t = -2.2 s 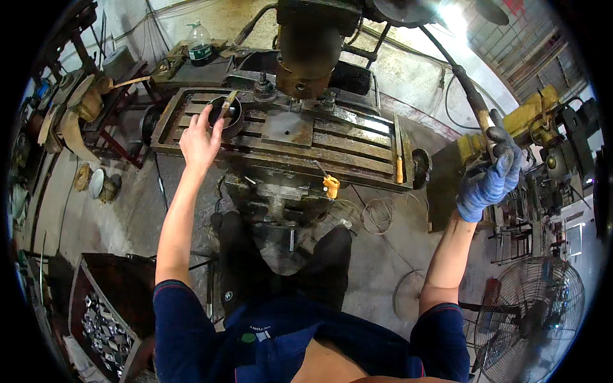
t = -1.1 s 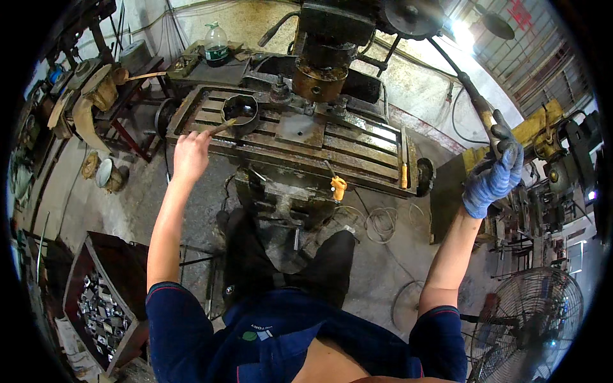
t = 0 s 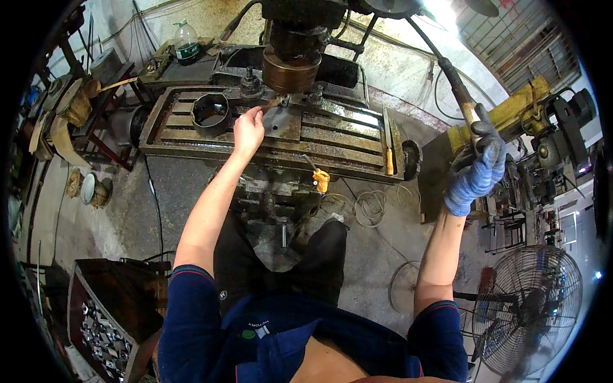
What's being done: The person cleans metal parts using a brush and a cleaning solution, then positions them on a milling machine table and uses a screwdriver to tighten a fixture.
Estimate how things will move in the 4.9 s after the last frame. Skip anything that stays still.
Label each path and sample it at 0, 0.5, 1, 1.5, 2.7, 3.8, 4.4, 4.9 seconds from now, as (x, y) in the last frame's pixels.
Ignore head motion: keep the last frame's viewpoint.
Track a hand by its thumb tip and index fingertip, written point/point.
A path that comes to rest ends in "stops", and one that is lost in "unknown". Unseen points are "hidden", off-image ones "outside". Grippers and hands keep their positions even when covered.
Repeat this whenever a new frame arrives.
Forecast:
wooden-handled brush: (269, 105) (217, 103) (210, 108) (208, 110) (205, 116) stops
long machine feed lever: (456, 84) (447, 85) (438, 85) (447, 83) (500, 37) hidden (516, 20) (516, 20)
yellow air blow gun: (321, 178) (321, 178) (321, 178) (321, 178) (321, 178) (343, 169) (304, 151) (310, 148)
left hand: (260, 111)/(259, 108) (204, 116)/(204, 111) (205, 133)/(203, 119) (206, 132)/(199, 117) (178, 142)/(167, 131) (88, 325)/(80, 313) (104, 336)/(98, 329) (95, 332)/(91, 333)
right hand: (495, 144)/(482, 126) (480, 148)/(470, 131) (465, 151)/(454, 135) (481, 146)/(467, 129) (552, 64)/(548, 47) (337, 171)/(341, 163) (309, 166)/(326, 163) (313, 163)/(329, 163)

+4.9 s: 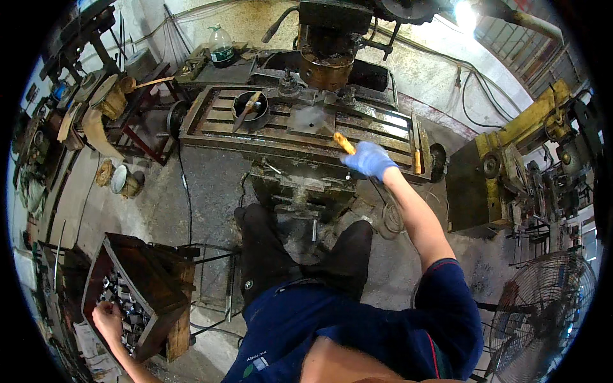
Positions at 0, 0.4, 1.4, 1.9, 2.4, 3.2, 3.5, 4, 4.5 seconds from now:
long machine feed lever: (517, 17) (517, 17) (517, 17) (517, 17) (517, 17) (478, 78) (482, 76) (476, 84) (471, 85)
yellow air blow gun: (343, 143) (341, 216) (351, 174) stops
small square metal part: (108, 306) (245, 188) (305, 117) (318, 102) (310, 100) (317, 99) stops
left hand: (111, 306)/(107, 306) (247, 193)/(241, 191) (303, 125)/(304, 118) (317, 110)/(316, 106) (309, 107)/(306, 95) (316, 105)/(306, 102) (315, 105)/(304, 104) (310, 110)/(308, 104) (288, 150)/(289, 143)
right hand: (345, 159)/(360, 160) (348, 236)/(354, 222) (358, 182)/(363, 181) (397, 201)/(399, 200) (533, 73)/(527, 60) (522, 137)/(507, 127) (524, 123)/(512, 116) (511, 135)/(499, 130) (504, 137)/(491, 131)

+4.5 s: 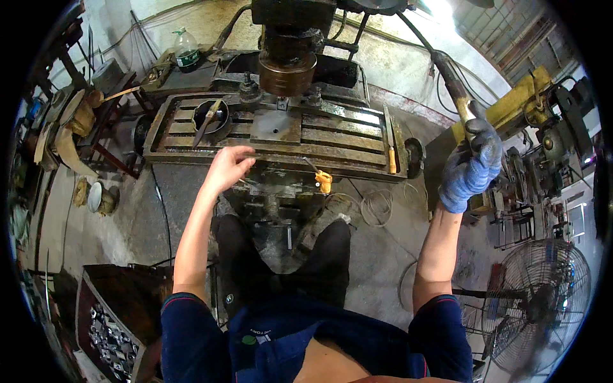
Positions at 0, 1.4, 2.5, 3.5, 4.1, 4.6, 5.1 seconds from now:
long machine feed lever: (450, 79) (446, 84) (520, 57) (511, 13) stops
yellow air blow gun: (323, 180) (323, 180) (323, 180) (326, 177) (323, 167) (307, 130) (346, 182)
small square metal part: hidden hidden hidden (64, 312) (189, 209) (223, 203) (271, 121)
left hand: (253, 160)/(253, 152) (86, 312)/(79, 299) (99, 309)/(91, 309) (66, 325)/(63, 311) (180, 210)/(181, 211) (217, 197)/(216, 198) (274, 123)/(266, 124)
right hand: (490, 141)/(474, 132) (476, 131)/(472, 122) (540, 130)/(554, 119) (325, 187)/(323, 182) (317, 182)/(329, 168) (306, 147)/(325, 148) (342, 198)/(350, 197)

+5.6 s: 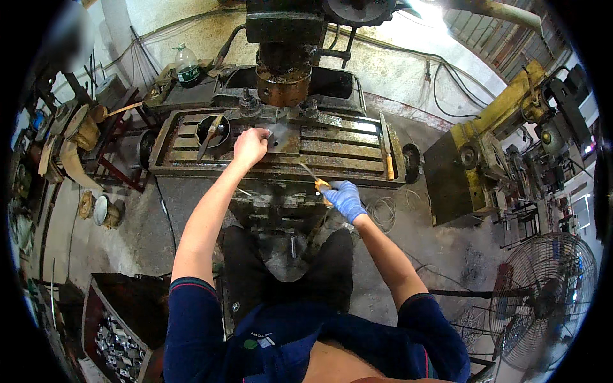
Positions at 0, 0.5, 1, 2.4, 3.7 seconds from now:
long machine feed lever: (493, 10) (493, 10) (493, 10) (444, 67) (443, 72)
small square metal part: (267, 134) (279, 123) (282, 115) stops
left hand: (267, 142)/(268, 136) (279, 129)/(278, 124) (284, 123)/(278, 117) (283, 120)/(271, 121) (199, 146)/(199, 140)
right hand: (320, 191)/(328, 190) (362, 207)/(365, 204) (428, 157)/(427, 153) (514, 115)/(490, 102) (510, 132)/(489, 114)

